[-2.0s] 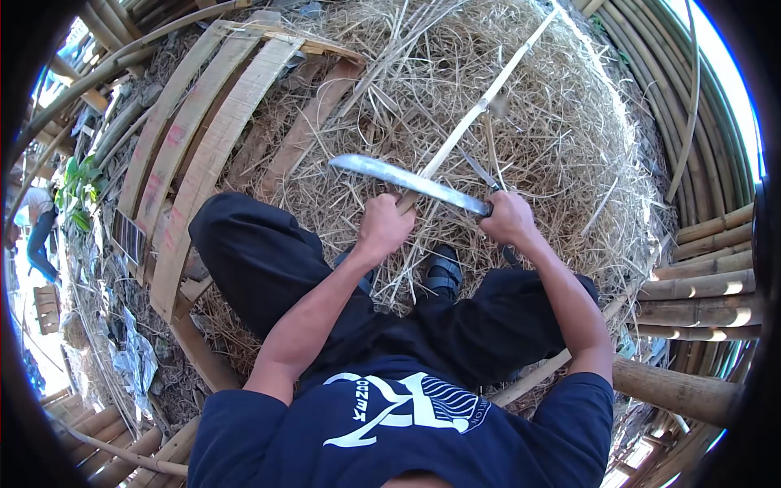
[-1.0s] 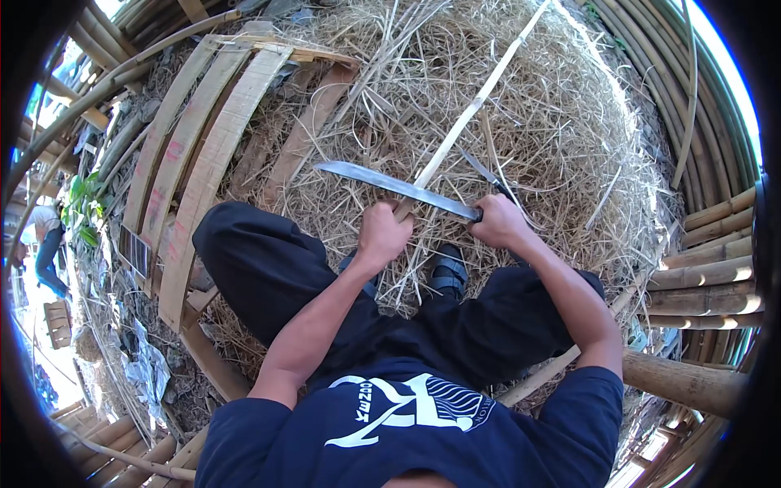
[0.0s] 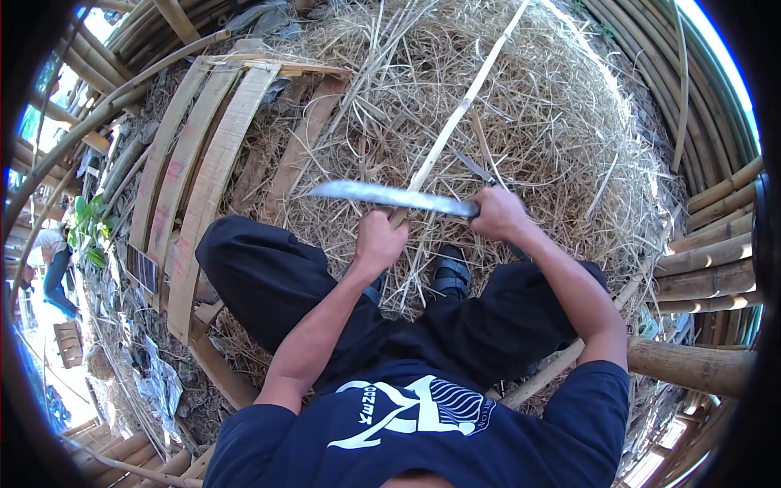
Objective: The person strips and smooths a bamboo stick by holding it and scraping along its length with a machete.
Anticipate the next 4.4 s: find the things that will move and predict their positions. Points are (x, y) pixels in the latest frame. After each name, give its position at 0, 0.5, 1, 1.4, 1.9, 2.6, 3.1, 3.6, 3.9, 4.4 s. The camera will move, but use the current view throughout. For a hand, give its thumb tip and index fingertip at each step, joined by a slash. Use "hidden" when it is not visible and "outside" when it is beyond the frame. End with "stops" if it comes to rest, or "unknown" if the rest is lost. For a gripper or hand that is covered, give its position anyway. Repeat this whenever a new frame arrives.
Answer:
machete with black handle: (412, 199) (433, 157) (440, 148) (423, 181) (424, 182) (425, 193) (388, 243) stops
long pale bamboo strip: (463, 107) (462, 109) (462, 107) (464, 109) (463, 111) (441, 159) (438, 157) (436, 161) (431, 170) (431, 171)
left hand: (404, 218)/(397, 223) (402, 219)/(396, 226) (401, 220)/(394, 225) (401, 222)/(395, 229) (402, 226)/(394, 233) (403, 274)/(400, 292) (391, 262)/(384, 269) (391, 261)/(381, 264) stops
right hand: (479, 211)/(481, 209) (493, 190)/(495, 189) (496, 188)/(498, 186) (488, 195)/(489, 192) (491, 194)/(491, 191) (485, 235)/(486, 224) (441, 279)/(444, 267) (443, 274)/(442, 263) (446, 267)/(449, 259) (444, 270)/(444, 257)

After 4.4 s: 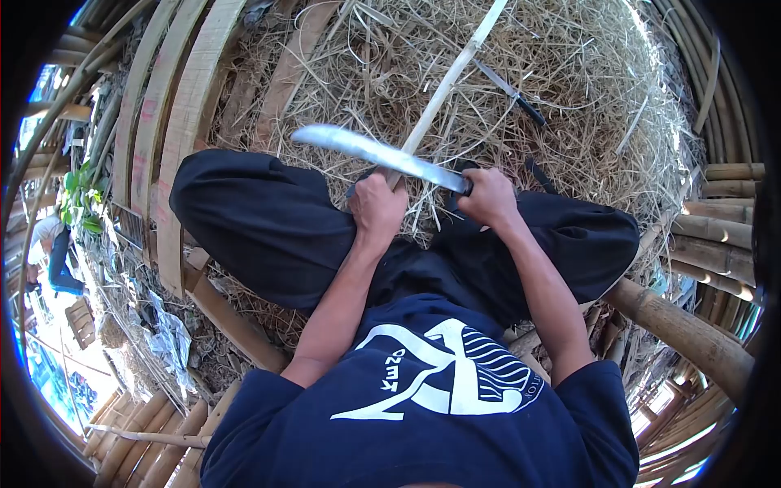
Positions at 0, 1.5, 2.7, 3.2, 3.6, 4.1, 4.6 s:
machete with black handle: (398, 160) (404, 155) (432, 121) (435, 142) (428, 159) (431, 152) (441, 114)
long pale bamboo strip: (451, 78) (460, 75) (466, 65) (472, 61) (477, 54) (482, 44) (485, 39)
right hand: (464, 192)/(465, 177) (477, 171)/(476, 160) (498, 161)/(498, 153) (507, 147)/(509, 141) (501, 159)/(502, 150) (504, 156)/(504, 146) (510, 137)/(511, 131)

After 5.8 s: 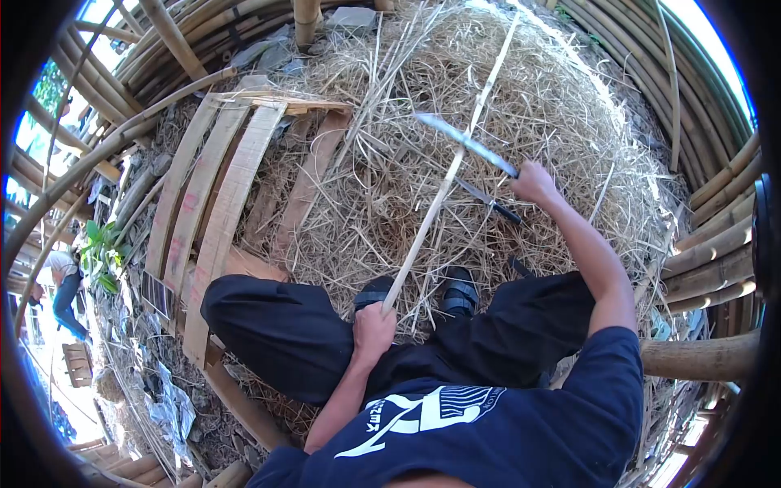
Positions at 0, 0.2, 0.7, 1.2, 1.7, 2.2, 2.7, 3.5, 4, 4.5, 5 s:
machete with black handle: (476, 148) (459, 202) (509, 106) (448, 214) (421, 234) (424, 214) (422, 232) (423, 247) (414, 262) (417, 257) (417, 248)
long pale bamboo strip: (458, 160) (457, 159) (456, 147) (460, 154) (465, 153) (460, 155) (458, 163) (449, 178) stops
left hand: (390, 308)/(387, 314) (390, 309)/(386, 316) (387, 313)/(384, 320) (399, 305)/(391, 312) (419, 276)/(417, 282) (426, 261)/(422, 267) (422, 267)/(413, 282) (417, 264)/(409, 273) (407, 251)/(412, 275) (416, 256)/(416, 275) (418, 255)/(422, 271)
right hand: (517, 183)/(522, 182) (513, 216)/(513, 211) (539, 132)/(544, 132) (504, 211)/(505, 204) (471, 270)/(479, 261) (455, 266)/(466, 258) (461, 274)/(467, 266) (475, 268)/(478, 257) (445, 282)/(471, 281) (448, 279)/(470, 278) (448, 273)/(471, 278)

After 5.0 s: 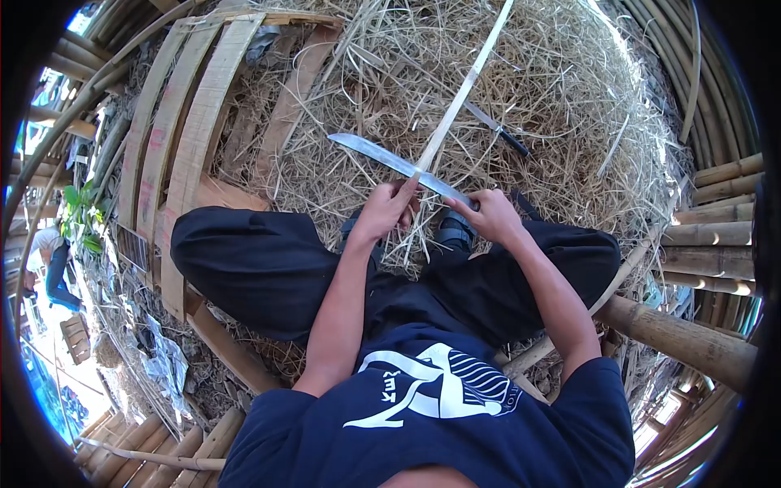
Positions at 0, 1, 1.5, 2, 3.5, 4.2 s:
machete with black handle: (415, 172) (415, 167) (416, 166) (413, 169) (431, 154) (418, 177)
left hand: (416, 179)/(420, 198) (416, 175)/(411, 190) (413, 175)/(401, 196) (410, 174)/(419, 183) (417, 204)/(421, 197) (411, 206)/(417, 197)
right hand: (450, 202)/(474, 210) (447, 198)/(473, 209) (447, 195)/(474, 198) (451, 198)/(475, 203) (464, 194)/(484, 195) (457, 199)/(485, 197)

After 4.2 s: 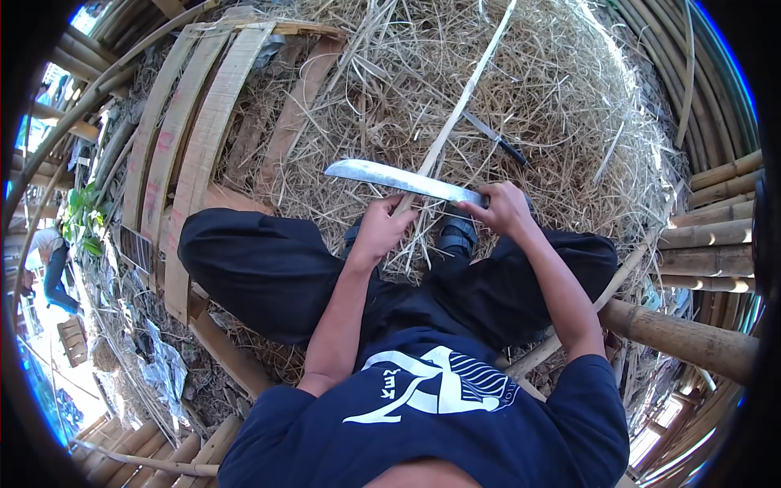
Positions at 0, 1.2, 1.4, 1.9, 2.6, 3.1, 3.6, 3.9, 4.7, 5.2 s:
machete with black handle: (421, 184) (420, 195) (423, 187) (390, 199) (430, 141) (428, 137) (433, 133) (395, 192) (380, 213) (396, 187)
long pale bamboo strip: (461, 104) (454, 105) (453, 104) (460, 112) (463, 118) (463, 118) (464, 120) (457, 117) (448, 124) (448, 117)
left hand: (415, 212)/(420, 203) (403, 219)/(407, 209) (402, 218)/(406, 209) (412, 226)/(413, 224) (422, 226)/(422, 228) (422, 225)/(423, 225) (423, 231)/(425, 230) (418, 225)/(418, 222) (399, 228)/(397, 225) (396, 229)/(398, 220)
right hand: (459, 205)/(485, 204) (460, 217)/(483, 210) (466, 202)/(489, 197) (447, 232)/(455, 219) (461, 203)/(465, 192) (464, 200)/(465, 190) (466, 195)/(466, 189) (455, 209)/(456, 201) (442, 227)/(443, 220) (457, 220)/(455, 213)

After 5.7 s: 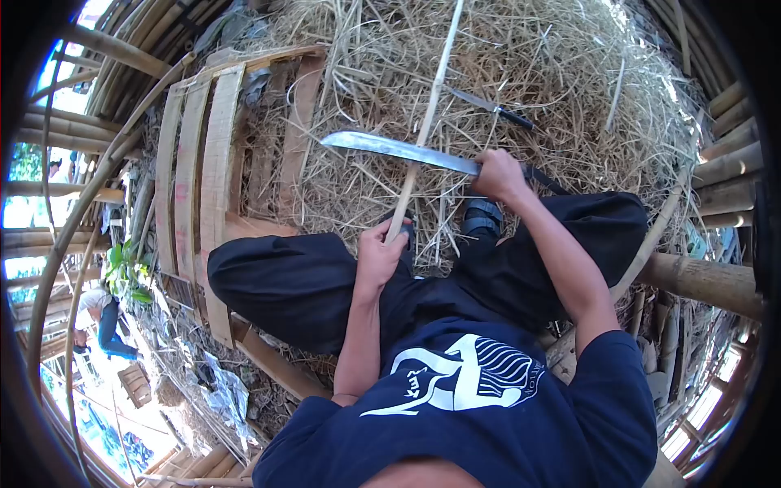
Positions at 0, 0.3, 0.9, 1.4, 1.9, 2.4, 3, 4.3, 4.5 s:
machete with black handle: (417, 152) (398, 222) (414, 166) (416, 171) (423, 172) (421, 182) (471, 80) (486, 28) (473, 49)
long pale bamboo strip: (431, 110) (430, 109) (431, 107) (431, 108) (433, 102) (432, 100) (436, 98) (435, 101) (440, 91)
left hand: (406, 234)/(410, 223) (401, 229)/(402, 222) (402, 240)/(408, 229) (403, 240)/(408, 228) (402, 241)/(408, 230) (400, 243)/(406, 232) (406, 245)/(412, 234) (392, 295)/(392, 293) (400, 279)/(398, 276)
right hand: (477, 177)/(476, 169) (462, 209)/(460, 201) (475, 174)/(475, 169) (478, 173)/(478, 166) (483, 166)/(484, 159) (483, 165)/(482, 159) (505, 122)/(512, 120) (520, 64)/(527, 62) (523, 85)/(525, 81)

